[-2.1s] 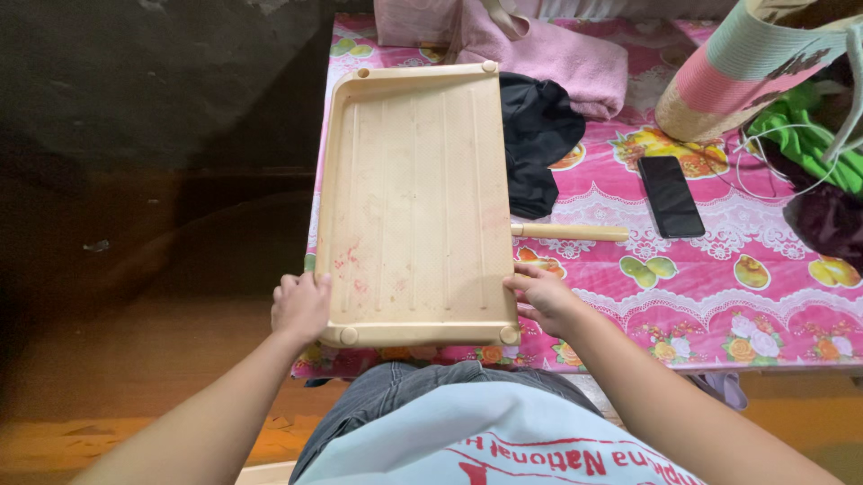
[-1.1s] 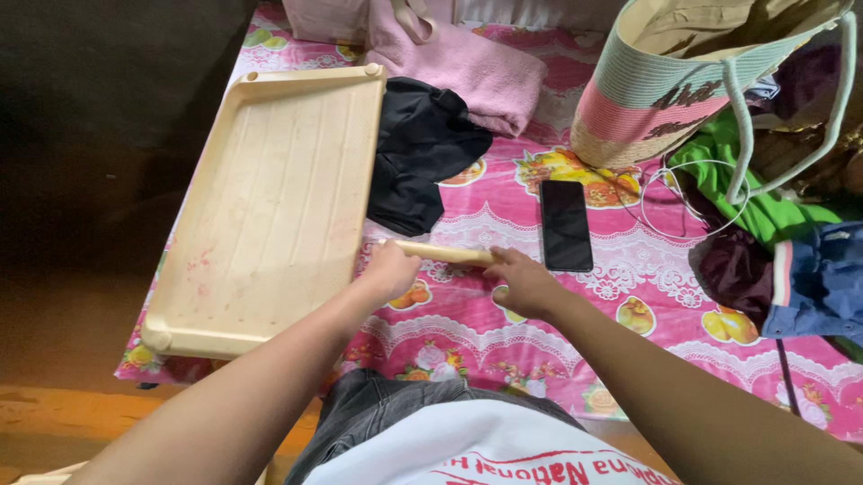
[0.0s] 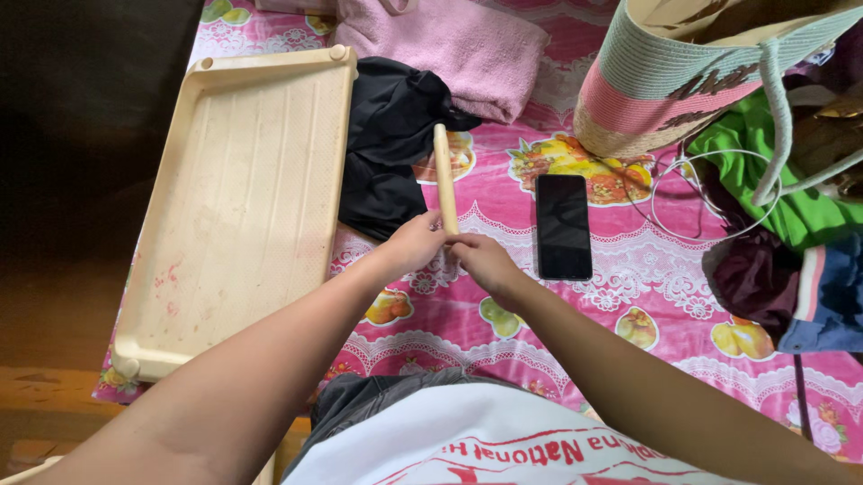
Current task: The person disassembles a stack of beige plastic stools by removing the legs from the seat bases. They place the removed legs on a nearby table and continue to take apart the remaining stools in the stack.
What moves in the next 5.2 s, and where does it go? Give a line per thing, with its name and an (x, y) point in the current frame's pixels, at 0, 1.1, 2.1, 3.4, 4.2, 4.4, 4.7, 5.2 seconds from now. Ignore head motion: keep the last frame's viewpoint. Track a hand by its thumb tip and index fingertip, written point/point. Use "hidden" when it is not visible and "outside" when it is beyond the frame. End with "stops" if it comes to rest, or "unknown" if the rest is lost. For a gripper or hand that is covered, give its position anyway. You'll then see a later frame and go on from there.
beige plastic tube leg: (446, 183) (423, 213) stops
left hand: (446, 232)/(447, 221) (237, 352)/(287, 322) outside outside outside outside outside outside
right hand: (454, 252)/(437, 250) (444, 340)/(407, 305) outside outside outside outside outside outside

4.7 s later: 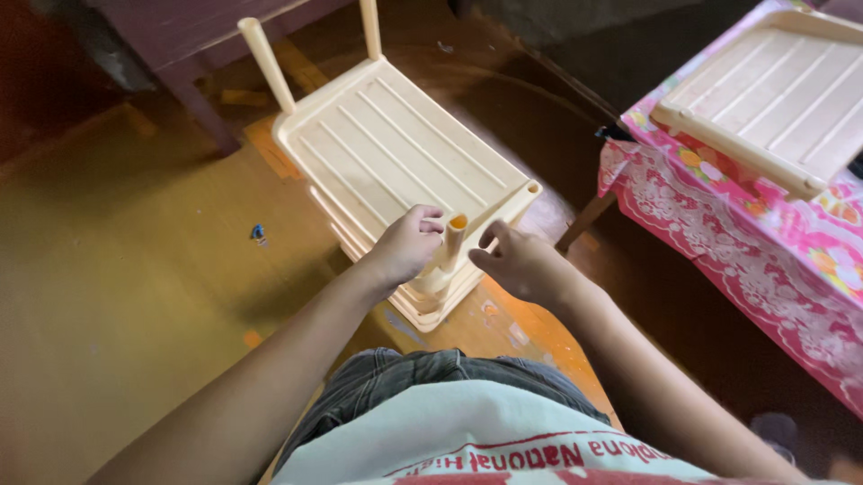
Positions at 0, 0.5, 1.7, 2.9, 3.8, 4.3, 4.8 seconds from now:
beige plastic tube leg: (453, 242) (460, 245) (446, 246) (445, 230) (481, 234) (512, 261) (704, 351)
left hand: (441, 235)/(442, 211) (439, 247)/(457, 246) (438, 246)/(454, 257) (433, 241)/(457, 247) (417, 192)/(412, 222) (464, 173)/(453, 203) (621, 237)/(607, 263)
right hand: (474, 257)/(492, 245) (445, 233)/(491, 250) (433, 237)/(482, 261) (431, 223)/(462, 241) (575, 253)/(567, 292) (613, 330)/(583, 354) (814, 430)/(775, 448)

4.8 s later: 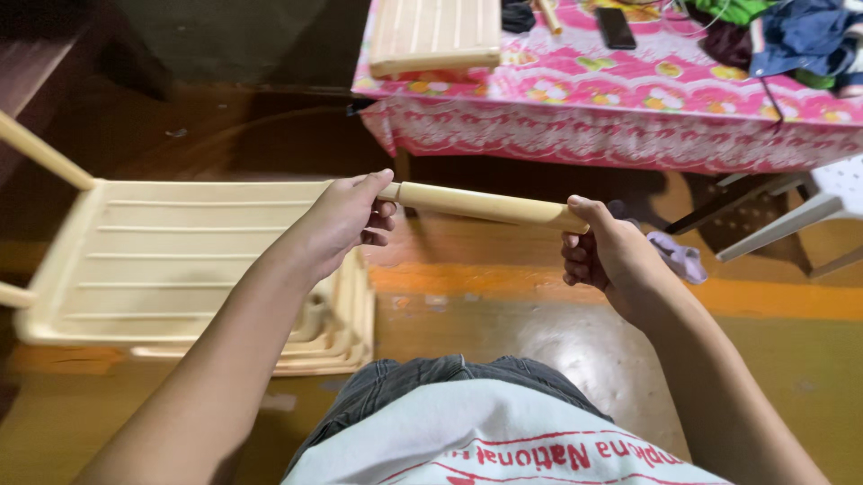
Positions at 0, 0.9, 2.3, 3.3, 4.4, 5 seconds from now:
beige plastic tube leg: (549, 13) (549, 13) (549, 13) (562, 20) (570, 15) outside
beige plastic tube leg: (483, 206) (669, 70) (621, 7) (580, 13) outside outside
left hand: (386, 172)/(394, 198) (577, 62)/(578, 81) outside/(578, 13) (575, 40)/(565, 40) (570, 33)/(571, 32) (575, 2)/(574, 12)
right hand: (576, 202)/(571, 231) (733, 81)/(714, 112) (633, 18)/(629, 32) (579, 45)/(580, 45) (585, 45)/(582, 29) (624, 14)/(618, 20)

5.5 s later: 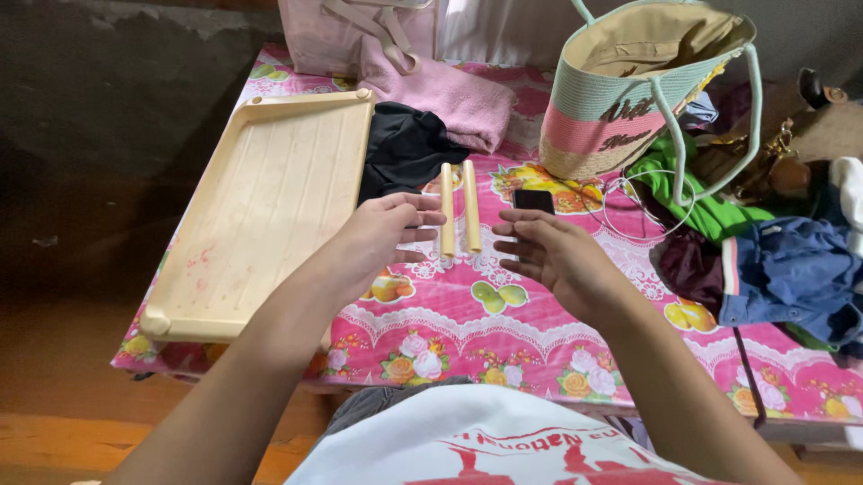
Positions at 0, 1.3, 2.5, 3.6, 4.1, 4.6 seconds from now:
left hand: (414, 213)/(437, 208) (435, 407)/(461, 375) unknown
right hand: (525, 225)/(501, 216) (657, 373)/(598, 361) unknown

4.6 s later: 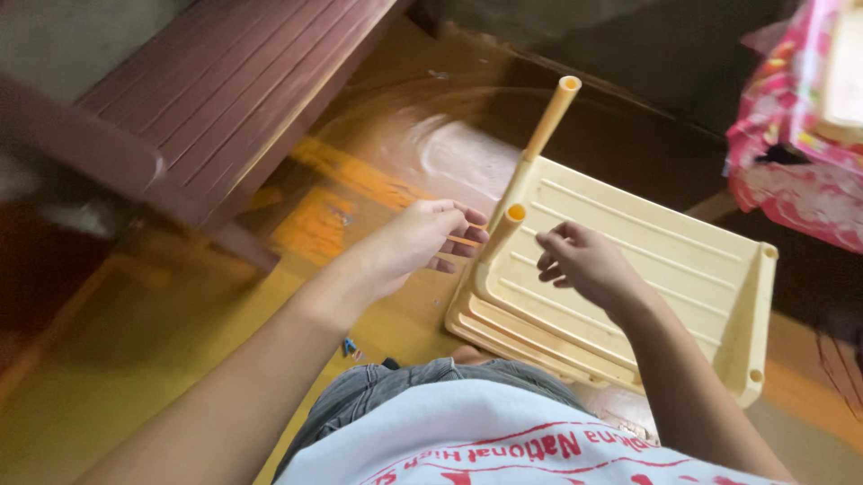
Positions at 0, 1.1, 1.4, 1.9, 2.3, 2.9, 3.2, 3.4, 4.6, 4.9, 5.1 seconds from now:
beige plastic tube leg: (500, 238) (508, 250) (511, 251) (514, 251) (513, 253) (513, 248) (513, 250) (513, 247) (554, 226) (547, 225) (531, 223)
left hand: (465, 218)/(482, 227) (498, 224)/(507, 241) (498, 229)/(503, 249) (496, 232)/(502, 253) (495, 232)/(507, 254) (493, 232)/(508, 249) (495, 235)/(516, 245) (499, 231)/(516, 245) (514, 195)/(515, 201) (500, 217)/(509, 197) (485, 209)/(498, 190)
right hand: (542, 235)/(542, 251) (493, 238)/(532, 260) (494, 235)/(533, 261) (502, 252)/(531, 256) (504, 255)/(539, 254) (497, 243)/(540, 246) (500, 245)/(531, 247) (499, 235)/(529, 253) (627, 226)/(643, 278) (627, 235)/(627, 289) (605, 241)/(596, 289)

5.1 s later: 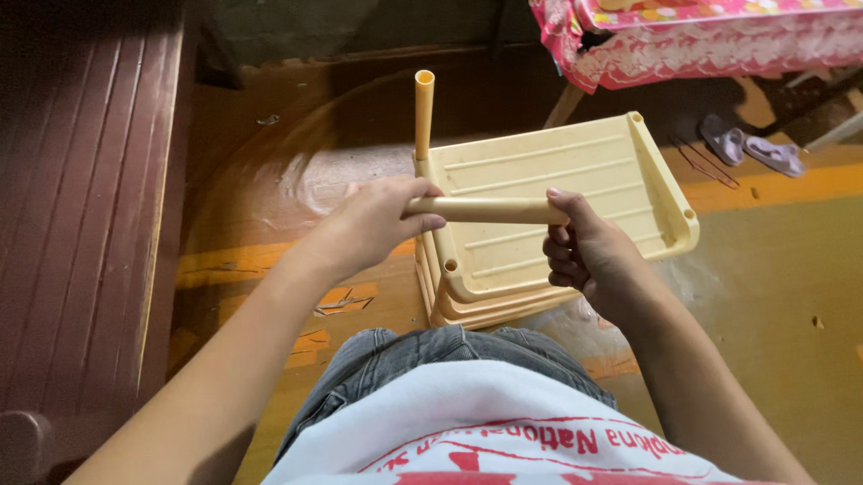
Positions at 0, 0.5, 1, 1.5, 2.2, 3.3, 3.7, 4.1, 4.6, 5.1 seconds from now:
beige plastic tube leg: (483, 210) (516, 210) (748, 240) outside outside outside outside outside outside outside
left hand: (442, 225)/(437, 199) (473, 223)/(468, 197) (715, 267)/(678, 232) outside/(845, 216) outside outside outside outside outside outside
right hand: (556, 192)/(572, 235) (598, 202)/(595, 241) (848, 216)/(848, 261) outside outside outside outside outside outside outside

